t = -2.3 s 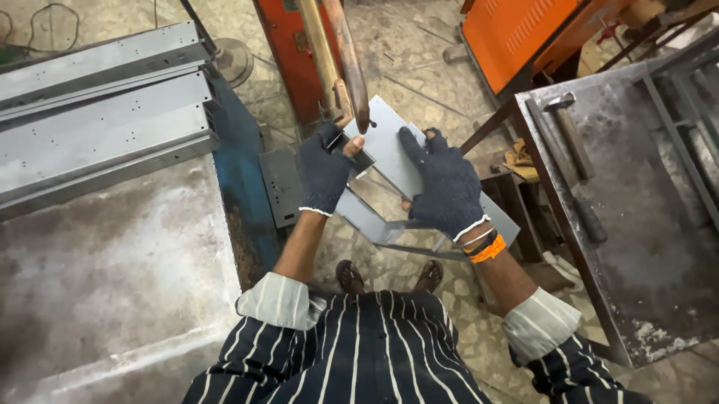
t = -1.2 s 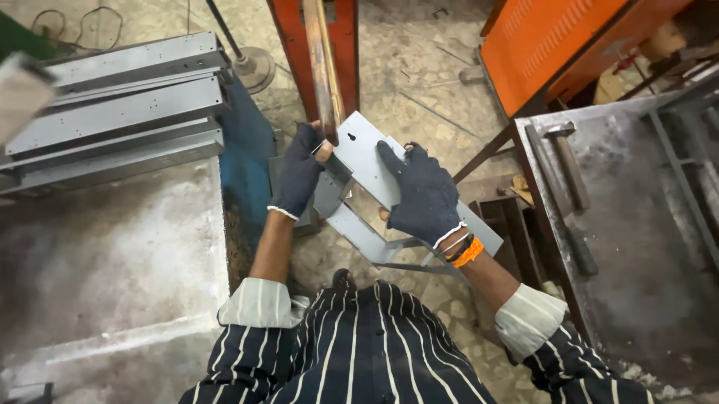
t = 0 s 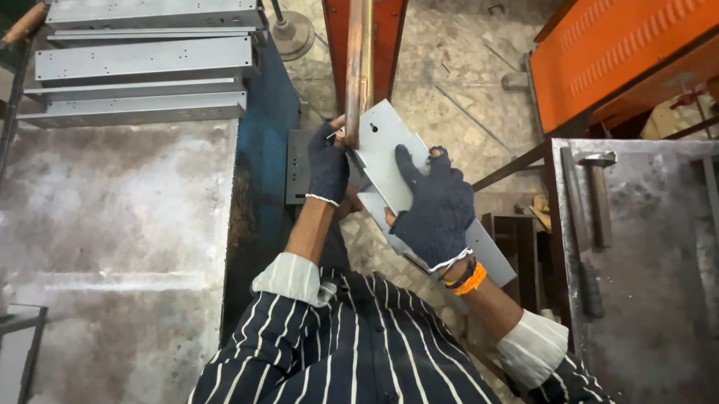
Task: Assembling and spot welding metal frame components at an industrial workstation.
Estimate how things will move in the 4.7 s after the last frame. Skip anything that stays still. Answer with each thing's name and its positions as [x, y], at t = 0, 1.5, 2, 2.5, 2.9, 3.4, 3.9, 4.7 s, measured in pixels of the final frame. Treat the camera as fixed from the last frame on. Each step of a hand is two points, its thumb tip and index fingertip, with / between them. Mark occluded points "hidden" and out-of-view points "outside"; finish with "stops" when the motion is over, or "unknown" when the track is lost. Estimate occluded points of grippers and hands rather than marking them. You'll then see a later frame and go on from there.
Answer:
grey sheet metal frame assembly: [410, 196] [410, 200] [412, 202] [412, 204] [404, 188] [405, 194] [426, 180] [428, 177]
left hand: [343, 126]/[348, 118] [361, 149]/[352, 126] [358, 149]/[352, 131] [381, 166]/[351, 131] [373, 152]/[347, 112] [366, 162]/[346, 122] [386, 168]/[351, 128] [386, 168]/[338, 116]
right hand: [390, 216]/[399, 150] [385, 206]/[398, 139] [389, 215]/[396, 142] [386, 208]/[395, 142] [376, 198]/[387, 131] [377, 200]/[387, 137] [407, 193]/[400, 133] [409, 193]/[397, 136]

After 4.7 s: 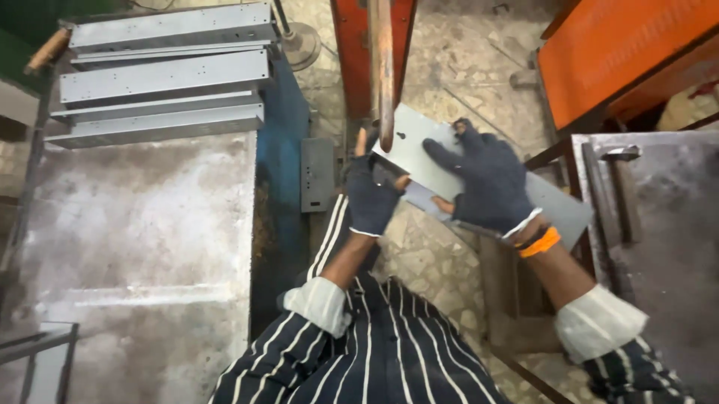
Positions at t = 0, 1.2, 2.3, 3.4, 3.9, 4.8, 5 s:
grey sheet metal frame assembly: [458, 185] [430, 222] [463, 205] [467, 207] [456, 209] [482, 283] [489, 280]
left hand: [413, 177]/[362, 128] [398, 176]/[380, 125] [414, 183]/[375, 142] [415, 191]/[376, 149] [409, 189]/[382, 146] [404, 210]/[409, 200] [408, 220]/[406, 210]
right hand: [439, 202]/[425, 146] [404, 221]/[419, 159] [432, 212]/[429, 157] [440, 218]/[430, 165] [435, 226]/[435, 167] [457, 285]/[484, 220] [459, 290]/[489, 226]

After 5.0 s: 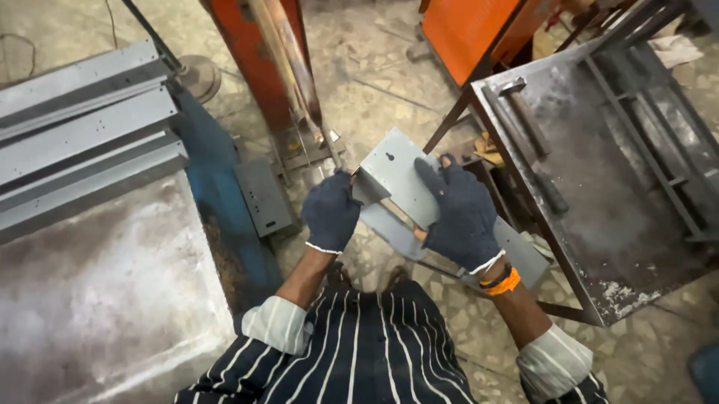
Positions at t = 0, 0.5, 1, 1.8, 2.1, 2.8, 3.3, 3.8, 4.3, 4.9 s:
grey sheet metal frame assembly: [436, 213] [466, 212] [463, 183] [336, 196] [363, 206] [392, 207] [368, 222] [317, 258] [282, 251] [269, 241]
small flat metal strip: [353, 175] [365, 167] [385, 147] [409, 147] [391, 147] hidden hidden [297, 196] [256, 179] [235, 172]
left hand: [354, 193]/[350, 185] [357, 176]/[363, 183] [374, 158]/[376, 167] [400, 162]/[396, 161] [383, 164]/[378, 164] [391, 190]/[380, 175] [249, 189]/[250, 194] [284, 203]/[293, 215] [237, 190]/[250, 202] [216, 183]/[232, 198]
right hand: [416, 230]/[418, 164] [468, 221]/[493, 144] [550, 210]/[586, 121] [391, 201]/[392, 191] [399, 210]/[408, 195] [393, 209]/[414, 203] [412, 212]/[419, 203] [382, 219]/[372, 201] [329, 232]/[357, 176] [312, 210]/[348, 153]

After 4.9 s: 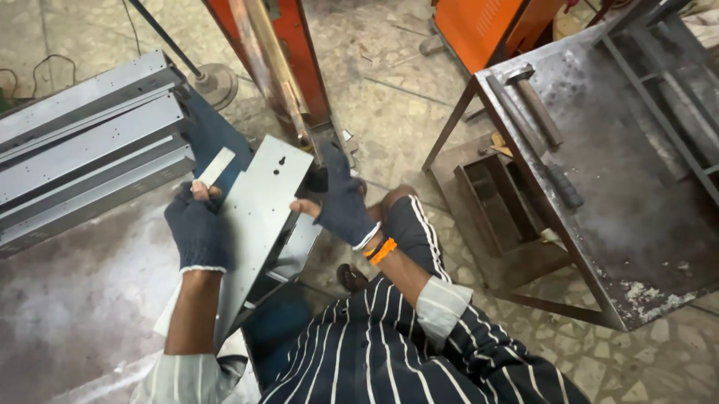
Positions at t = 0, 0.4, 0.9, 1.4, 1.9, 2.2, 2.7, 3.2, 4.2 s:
grey sheet metal frame assembly: [249, 236] [247, 218] [245, 211] [251, 191] [265, 189] [264, 199] [261, 211] [263, 205] [268, 200]
small flat metal strip: [215, 168] [225, 149] [222, 143] [236, 118] [245, 123] [246, 148] [314, 180] [330, 130] hidden
left hand: [195, 179]/[214, 194] [209, 158]/[224, 172] [201, 153]/[220, 171] [218, 127]/[235, 144] [226, 133]/[245, 149] [238, 164]/[252, 165] [246, 187]/[233, 155] [271, 156]/[262, 132] [273, 151]/[264, 136]
right hand: [291, 203]/[326, 143] [292, 186]/[319, 131] [286, 197]/[318, 127] [295, 167]/[318, 110] [306, 161]/[326, 102] [310, 174]/[326, 153] [306, 184]/[303, 179] [337, 133]/[333, 125] [305, 137]/[297, 105]

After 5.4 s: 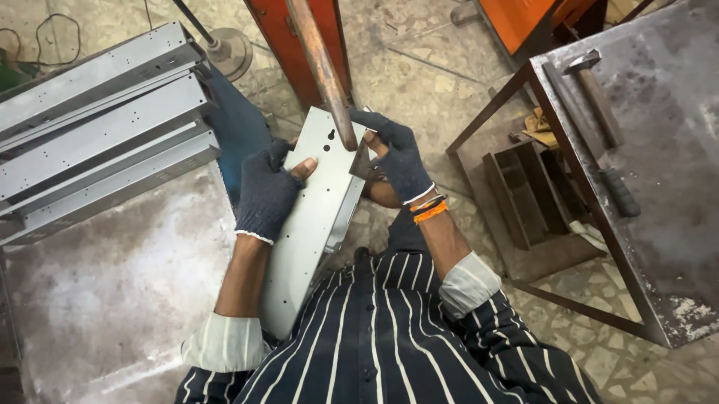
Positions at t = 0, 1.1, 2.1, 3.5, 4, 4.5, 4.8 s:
grey sheet metal frame assembly: [309, 219] [309, 223] [311, 207] [283, 210] [317, 262] [386, 277] [428, 256]
small flat metal strip: hidden hidden hidden hidden [421, 167] [433, 206] [431, 179]
left hand: [313, 162]/[304, 151] [315, 165]/[300, 153] [313, 147]/[303, 137] [300, 142]/[290, 150] [320, 188]/[326, 193] [429, 209]/[422, 200] [435, 187]/[427, 194]
right hand: [363, 132]/[354, 118] [338, 181]/[354, 124] [347, 151]/[361, 104] [368, 168]/[367, 139] [439, 174]/[438, 173] [447, 202]/[448, 195] [560, 129]/[564, 110]

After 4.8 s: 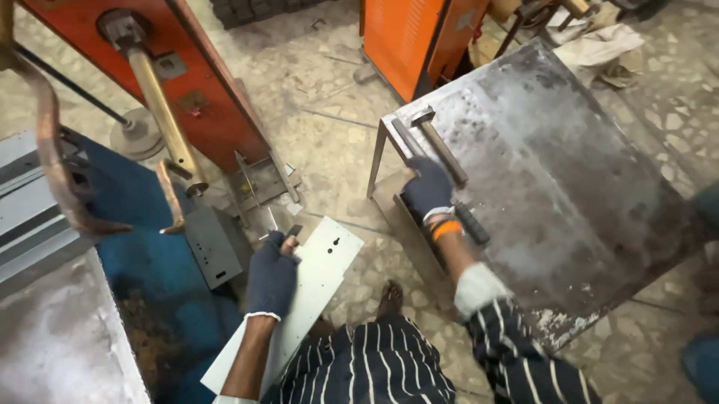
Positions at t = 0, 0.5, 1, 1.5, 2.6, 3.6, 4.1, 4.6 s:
grey sheet metal frame assembly: [292, 305] [311, 266] [298, 261] [292, 268] [282, 296] [278, 297] [303, 274] [396, 286]
small flat metal strip: [291, 233] [289, 203] [282, 195] [279, 204] [268, 231] [231, 271] [207, 246] [292, 180]
hammer with wooden handle: [439, 147] [438, 146] [393, 214] [360, 237] [411, 216] [442, 156] stops
left hand: [292, 240]/[291, 246] [298, 201]/[298, 208] [304, 203]/[283, 209] [300, 211]/[281, 213] [286, 228]/[281, 244] [254, 254]/[247, 279] [224, 229]/[219, 247] [311, 176]/[300, 182]
right hand: [408, 178]/[409, 162] [441, 160]/[447, 165] [398, 232]/[402, 206] [375, 254]/[374, 227] [408, 230]/[412, 226] [343, 259]/[343, 238] [343, 282]/[361, 259] [387, 305]/[411, 307]

